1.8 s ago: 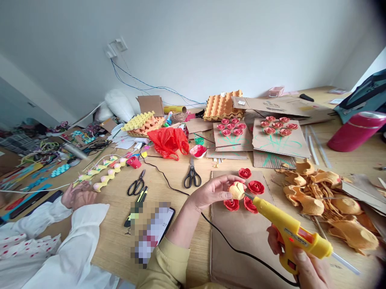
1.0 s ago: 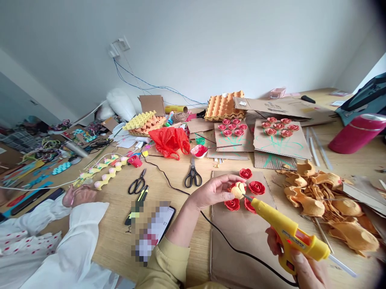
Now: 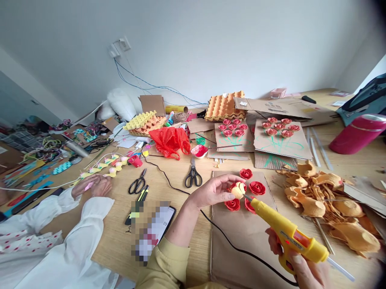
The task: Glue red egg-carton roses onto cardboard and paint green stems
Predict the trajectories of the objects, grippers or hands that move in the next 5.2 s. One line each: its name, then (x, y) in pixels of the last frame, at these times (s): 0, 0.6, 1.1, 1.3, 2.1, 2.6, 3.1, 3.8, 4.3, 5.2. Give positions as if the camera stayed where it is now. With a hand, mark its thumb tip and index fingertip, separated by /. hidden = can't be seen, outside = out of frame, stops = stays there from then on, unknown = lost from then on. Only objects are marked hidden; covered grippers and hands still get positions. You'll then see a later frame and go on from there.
yellow hot glue gun: (288, 236) (286, 237) (285, 236) (285, 237) (313, 234) (312, 234) (315, 233) (320, 232) (317, 231) (296, 233)
red egg-carton rose: (238, 190) (238, 189) (238, 189) (223, 170) (232, 169) stops
red egg-carton rose: (246, 173) (246, 173) (246, 173) (246, 173) (246, 173) (246, 173) (246, 173) (249, 173) (232, 155) (239, 177)
left hand: (239, 199)/(245, 183) (239, 197)/(243, 182) (238, 196)/(243, 182) (220, 175)/(225, 163) (234, 178)/(237, 168) (233, 180)/(236, 171) (233, 178)/(236, 169) (248, 181)/(252, 174) (235, 164)/(236, 152) (238, 182)/(242, 172)
right hand: (285, 251)/(269, 243) (284, 253)/(268, 239) (283, 253)/(267, 243) (283, 254)/(270, 244) (316, 249)/(286, 237) (312, 251)/(288, 239) unknown

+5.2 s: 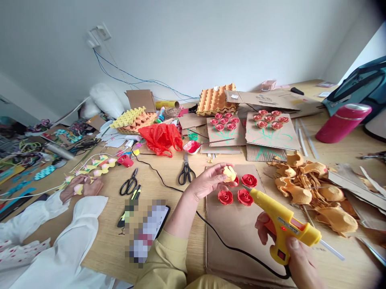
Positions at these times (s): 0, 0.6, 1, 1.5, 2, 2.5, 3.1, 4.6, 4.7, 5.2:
red egg-carton rose: (229, 173) (236, 181) stops
left hand: (229, 177)/(234, 166) (237, 187)/(242, 173) (237, 188)/(242, 174) (237, 187)/(242, 173) (237, 186)/(242, 173) (235, 181)/(242, 171) (233, 180)/(243, 173) (236, 186)/(244, 174) stops
right hand: (287, 234)/(260, 226) (281, 237)/(260, 231) (278, 240)/(258, 230) (279, 240)/(260, 230) (277, 240)/(259, 231) (277, 241)/(260, 231) (280, 241)/(261, 229) (279, 239)/(263, 229) (279, 239)/(263, 228) (276, 239)/(263, 235)

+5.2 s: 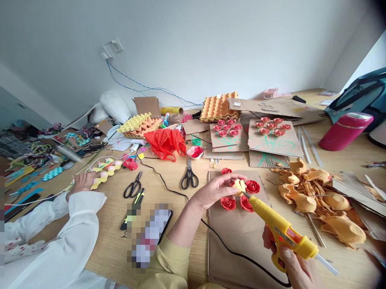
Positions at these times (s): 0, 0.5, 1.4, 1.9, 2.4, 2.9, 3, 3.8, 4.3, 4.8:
yellow hot glue gun: (284, 234) (283, 233) (283, 231) (279, 232) (311, 228) (311, 228) (310, 227) (308, 226) stops
red egg-carton rose: (239, 187) (238, 187) (237, 187) (235, 182) (236, 166) (242, 172) stops
left hand: (241, 192)/(247, 180) (242, 191)/(247, 179) (240, 192)/(245, 179) (236, 185)/(239, 173) (239, 173)/(242, 162) (242, 179)/(245, 171) (242, 179)/(244, 172) (242, 179)/(247, 168) (234, 184)/(237, 176) (237, 193)/(241, 184)
right hand: (279, 246)/(266, 242) (279, 246)/(267, 242) (279, 243)/(268, 241) (275, 245)/(268, 248) (314, 239)/(289, 240) (315, 239)/(286, 238) (318, 239)/(287, 240) (315, 235)/(284, 231) (318, 238)/(278, 220) (317, 236)/(282, 219)

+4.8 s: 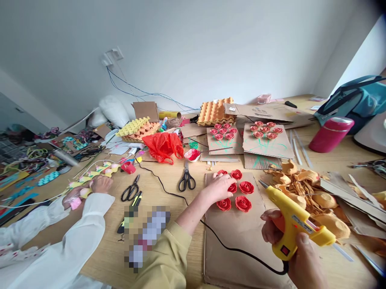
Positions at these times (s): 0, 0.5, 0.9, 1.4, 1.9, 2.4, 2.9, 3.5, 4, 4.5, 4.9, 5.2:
yellow hot glue gun: (294, 220) (296, 220) (294, 220) (285, 219) (285, 232) (284, 232) (283, 231) (282, 231) (284, 231) stops
red egg-carton rose: (246, 187) (248, 188) (219, 163) (221, 169) (236, 182) (238, 185) stops
left hand: (232, 194)/(236, 185) (252, 197)/(249, 188) (226, 167)/(225, 155) (221, 173)/(223, 162) (234, 186)/(241, 175) (238, 191)/(244, 177) (238, 192)/(244, 177) (236, 189)/(242, 176) (235, 186)/(242, 176) stops
right hand: (302, 230)/(273, 217) (304, 230)/(271, 216) (303, 229)/(272, 218) (291, 227)/(265, 220) (290, 239)/(269, 239) (285, 241)/(267, 243) (282, 241)/(267, 242) (279, 240)/(265, 236) (280, 240)/(266, 237) (280, 242)/(267, 241) stops

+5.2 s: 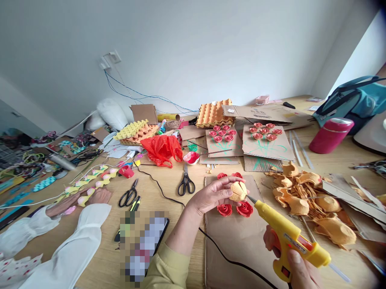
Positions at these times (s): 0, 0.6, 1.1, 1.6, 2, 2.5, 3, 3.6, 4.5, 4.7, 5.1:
yellow hot glue gun: (289, 238) (289, 238) (288, 237) (286, 238) (286, 238) (284, 238) (282, 237) (303, 236) (319, 238) stops
red egg-carton rose: (238, 191) (239, 191) (239, 191) (238, 191) (238, 191) (238, 190) (238, 189) (233, 171) (249, 189) stops
left hand: (235, 193)/(244, 183) (236, 196)/(244, 184) (238, 197)/(245, 184) (238, 197)/(244, 183) (239, 196)/(243, 183) (238, 195)/(243, 182) (238, 193)/(242, 181) (231, 170)/(237, 164) (249, 199)/(254, 189) stops
right hand: (286, 250)/(273, 250) (284, 248)/(272, 249) (283, 252)/(270, 250) (280, 250)/(267, 240) (280, 250)/(266, 241) (279, 250)/(267, 244) (274, 250)/(266, 247) (311, 248)/(280, 241) (333, 252)/(291, 240) (332, 251)/(291, 244) (328, 251)/(288, 237)

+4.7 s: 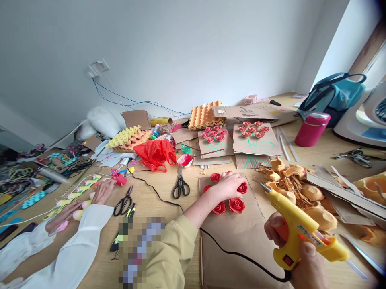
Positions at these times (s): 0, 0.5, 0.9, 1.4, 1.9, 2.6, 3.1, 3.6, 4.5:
yellow hot glue gun: (299, 226) (297, 225) (299, 227) (298, 226) (298, 227) (297, 227) (287, 226) (271, 234) (271, 235)
red egg-carton rose: (218, 208) (218, 208) (218, 208) (218, 208) (218, 208) (219, 207) (217, 200) (218, 193) (222, 197)
left hand: (242, 198)/(245, 187) (241, 197)/(247, 188) (223, 181)/(228, 175) (243, 198)/(242, 181) (182, 170)/(183, 176) (222, 219)/(222, 205) (223, 211)/(223, 192) (217, 196)/(224, 184) (221, 198)/(228, 186)
right hand: (309, 237)/(277, 235) (305, 237)/(274, 229) (304, 236)/(276, 229) (304, 234)/(274, 232) (304, 238)/(276, 229) (294, 235)/(275, 234) (291, 235)/(266, 232) (270, 247)/(258, 245) (268, 246)/(256, 240)

